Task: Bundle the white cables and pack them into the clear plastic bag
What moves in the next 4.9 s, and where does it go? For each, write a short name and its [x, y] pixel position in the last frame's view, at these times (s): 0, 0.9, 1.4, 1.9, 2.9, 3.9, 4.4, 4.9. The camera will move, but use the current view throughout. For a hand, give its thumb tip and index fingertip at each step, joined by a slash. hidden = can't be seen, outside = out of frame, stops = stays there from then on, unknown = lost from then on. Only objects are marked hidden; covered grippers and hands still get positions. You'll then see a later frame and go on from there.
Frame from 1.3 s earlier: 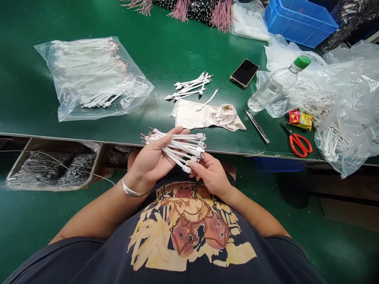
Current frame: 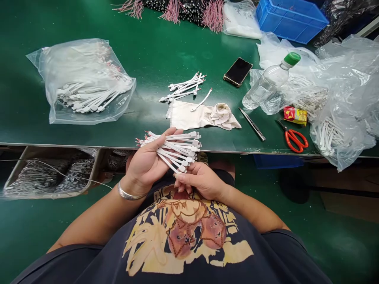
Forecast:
large bundle of white cables: [173, 148] [187, 153] [186, 149] [186, 151] stops
single white cable: hidden hidden hidden hidden hidden [175, 157] [157, 171] [147, 111]
left hand: [167, 137]/[175, 127] [192, 166]/[208, 160] [186, 163]/[208, 156] [160, 162]/[166, 157] [179, 157]/[179, 169] [169, 143]/[168, 137] [157, 132]/[165, 123] [158, 114]/[155, 103]
right hand: [177, 176]/[177, 181] [200, 157]/[177, 179] [185, 173]/[172, 178] [178, 162]/[169, 167] [178, 169]/[170, 175] [177, 172]/[171, 174] [178, 166]/[171, 171] [176, 168]/[172, 172]

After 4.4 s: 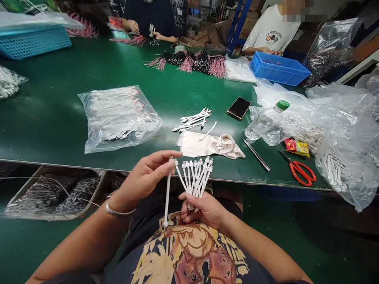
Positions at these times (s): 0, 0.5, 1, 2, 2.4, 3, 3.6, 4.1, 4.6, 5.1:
large bundle of white cables: [195, 180] [194, 180] [195, 178] [193, 180] [193, 180] [193, 179] [191, 180] [191, 180] [190, 180] [186, 214]
single white cable: [168, 196] [163, 138] [160, 143] stops
left hand: [174, 160]/[179, 151] [174, 143]/[172, 134] [193, 185]/[189, 197] [198, 184]/[193, 197] [199, 186]/[196, 195] [205, 190]/[205, 189] [202, 190]/[203, 190] [202, 190]/[203, 190] [200, 192]/[203, 188] [197, 240]/[197, 225]
right hand: [187, 192]/[179, 197] [185, 194]/[180, 198] [186, 194]/[180, 201] [185, 199]/[180, 207] [186, 199]/[181, 209] [186, 209]/[179, 211] [186, 206]/[177, 215] [184, 204]/[178, 210] [183, 203]/[177, 212] [180, 222]/[168, 218]

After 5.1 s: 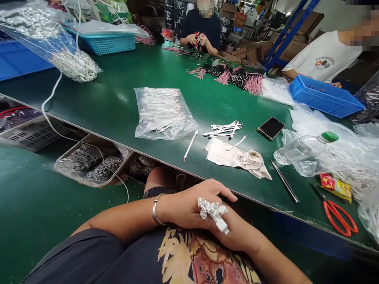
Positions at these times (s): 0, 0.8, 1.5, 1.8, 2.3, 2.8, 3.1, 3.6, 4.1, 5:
large bundle of white cables: [212, 213] [159, 129] hidden hidden hidden hidden hidden hidden hidden hidden
single white cable: [191, 145] [191, 145] [191, 145] [191, 145] [191, 154] [191, 167] [200, 173] [206, 177] [210, 176] [204, 184]
metal tweezers: [285, 181] [285, 181] [285, 181] [285, 181] [285, 181] [279, 170] [287, 169] [230, 174] [227, 175] [222, 178]
left hand: [227, 240]/[223, 226] [139, 126]/[140, 126] [163, 142]/[165, 133] [177, 147]/[180, 141] [198, 132]/[197, 137] [217, 155]/[214, 157] [218, 165]/[217, 165] [222, 170]/[223, 167] [222, 173]/[221, 171] [219, 177]/[217, 174]
right hand: [202, 219]/[191, 212] [167, 131]/[163, 131] [167, 133]/[166, 128] [178, 182]/[174, 173] [268, 189]/[261, 183] [282, 172]/[277, 165] [289, 174]/[285, 163] [232, 179]/[227, 175] [229, 180]/[222, 171] [227, 182]/[219, 182]

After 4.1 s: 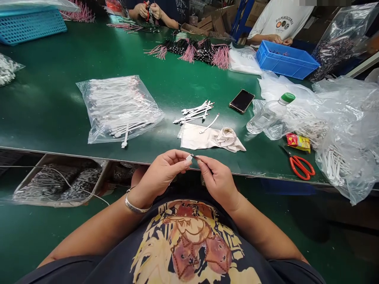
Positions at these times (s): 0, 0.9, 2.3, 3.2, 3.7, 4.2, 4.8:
single white cable: [182, 166] [178, 176] hidden hidden hidden hidden hidden
clear plastic bag of white cables: [118, 108] [118, 108] [118, 108] [111, 108] stops
metal tweezers: [200, 161] [197, 165] [262, 150] stops
left hand: [192, 161]/[192, 158] [190, 165]/[189, 163] [108, 146]/[103, 134] [100, 149]/[102, 147] [96, 144]/[92, 136] [132, 151]/[132, 143] [132, 150]/[134, 141]
right hand: [201, 165]/[194, 158] [199, 168]/[193, 170] [130, 131]/[127, 127] [120, 127]/[125, 129] [120, 133]/[122, 135] [129, 132]/[128, 129] [118, 130]/[117, 127]

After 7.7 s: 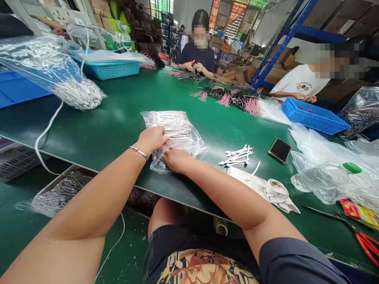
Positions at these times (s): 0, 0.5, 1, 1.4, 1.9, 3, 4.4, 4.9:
clear plastic bag of white cables: [173, 136] [172, 137] [166, 127] [176, 128] [172, 134] stops
small bunch of white cables: [238, 155] [238, 155] [238, 155] [238, 155] [251, 153] [254, 130] [247, 136] [243, 138]
left hand: [170, 138]/[166, 136] [178, 132]/[170, 137] [188, 147]/[177, 133] [211, 129]/[202, 124] [258, 166]/[243, 153] [259, 129]/[260, 132] [258, 122]/[257, 132] [250, 123]/[252, 132]
right hand: [160, 155]/[159, 147] [193, 213]/[188, 192] [280, 212]/[276, 198] [281, 210]/[274, 198] [284, 209]/[277, 197] [249, 153]/[255, 144] [267, 171]/[257, 164] [262, 151]/[246, 157]

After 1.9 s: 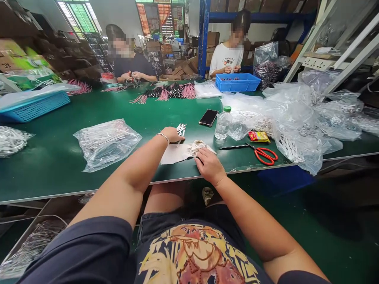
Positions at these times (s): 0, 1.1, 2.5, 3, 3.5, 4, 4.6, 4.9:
small bunch of white cables: [180, 132] [160, 115] [152, 121] [155, 124] [155, 123] [163, 124] [163, 129] [161, 126]
left hand: [186, 139]/[176, 135] [165, 112]/[166, 114] [149, 109]/[155, 115] [151, 111]/[156, 116] [151, 110]/[157, 115] [165, 114]/[169, 119] [158, 120]/[161, 122] [157, 116]/[160, 119]
right hand: [196, 159]/[194, 154] [161, 133]/[170, 124] [172, 140]/[177, 138] [176, 127]/[168, 137] [169, 141]/[170, 141] [173, 140]/[173, 141] [172, 140]/[177, 144] [165, 133]/[166, 139]

